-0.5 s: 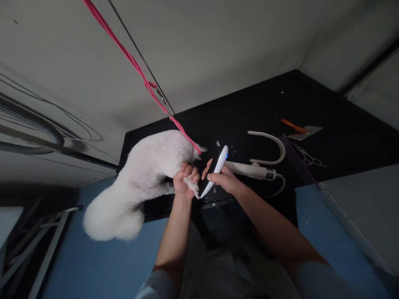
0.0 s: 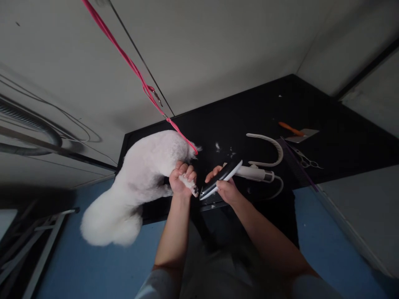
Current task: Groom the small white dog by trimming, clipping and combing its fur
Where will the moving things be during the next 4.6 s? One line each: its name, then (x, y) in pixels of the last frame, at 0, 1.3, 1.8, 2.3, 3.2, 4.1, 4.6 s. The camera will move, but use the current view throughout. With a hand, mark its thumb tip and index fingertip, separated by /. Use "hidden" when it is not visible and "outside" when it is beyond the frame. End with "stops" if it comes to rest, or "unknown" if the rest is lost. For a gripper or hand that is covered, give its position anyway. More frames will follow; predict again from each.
white cordless pet clipper: (222, 179) (231, 212) (236, 239) (226, 241) (193, 257) (191, 247) (192, 247)
small white dog: (141, 179) (149, 175) (191, 165) (214, 150) (214, 172) (222, 179) (238, 188)
left hand: (183, 170)/(177, 170) (175, 228)/(176, 225) (180, 173)/(179, 172) (166, 156)/(157, 145) (162, 170)/(172, 180) (160, 175)/(171, 187) (159, 176)/(171, 190)
right hand: (214, 181)/(216, 174) (224, 218)/(225, 209) (235, 237)/(232, 230) (220, 244)/(219, 235) (178, 251)/(185, 239) (177, 252)/(187, 236) (180, 256)/(187, 234)

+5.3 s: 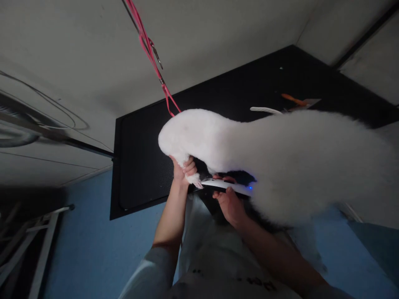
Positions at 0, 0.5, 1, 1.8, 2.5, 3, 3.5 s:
white cordless pet clipper: (228, 187) (224, 182) (225, 185) (222, 207) (219, 229) (215, 228) (233, 184)
small white dog: (252, 155) (253, 156) (253, 155) (255, 151) (249, 140) (251, 136) (243, 140)
left hand: (168, 149)/(183, 164) (170, 148)/(185, 161) (166, 153)/(182, 165) (170, 162)/(187, 165) (181, 151)/(189, 162) (183, 153)/(191, 157) (187, 156)/(184, 160)
right hand: (226, 186)/(224, 179) (225, 176)/(222, 177) (229, 180)/(225, 181) unknown

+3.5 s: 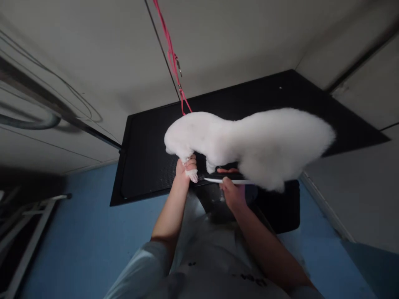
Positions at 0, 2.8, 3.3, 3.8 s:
white cordless pet clipper: (228, 180) (237, 218) (169, 283) (160, 255)
small white dog: (240, 145) (237, 149) (225, 146) (213, 146)
left hand: (189, 154)/(186, 157) (179, 155)/(188, 163) (185, 148)/(191, 165) (202, 152)/(198, 169)
right hand: (221, 179)/(226, 174) (211, 206)/(220, 195) (213, 233)/(204, 226) (205, 222)/(195, 213)

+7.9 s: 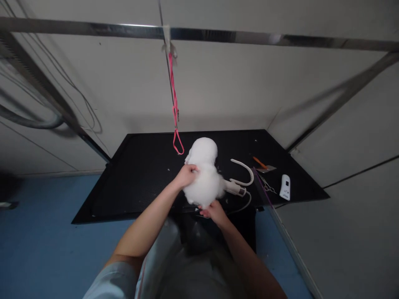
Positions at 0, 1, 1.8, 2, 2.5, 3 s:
left hand: (201, 176)/(199, 175) (196, 190)/(196, 187) (207, 197)/(198, 187) (200, 183)/(201, 181) (209, 190)/(209, 193) (185, 186)/(182, 185)
right hand: (198, 206)/(200, 204) (209, 193)/(208, 188) (214, 193)/(214, 189) (224, 194)/(222, 192) (214, 200)/(209, 190) (200, 204)/(202, 194)

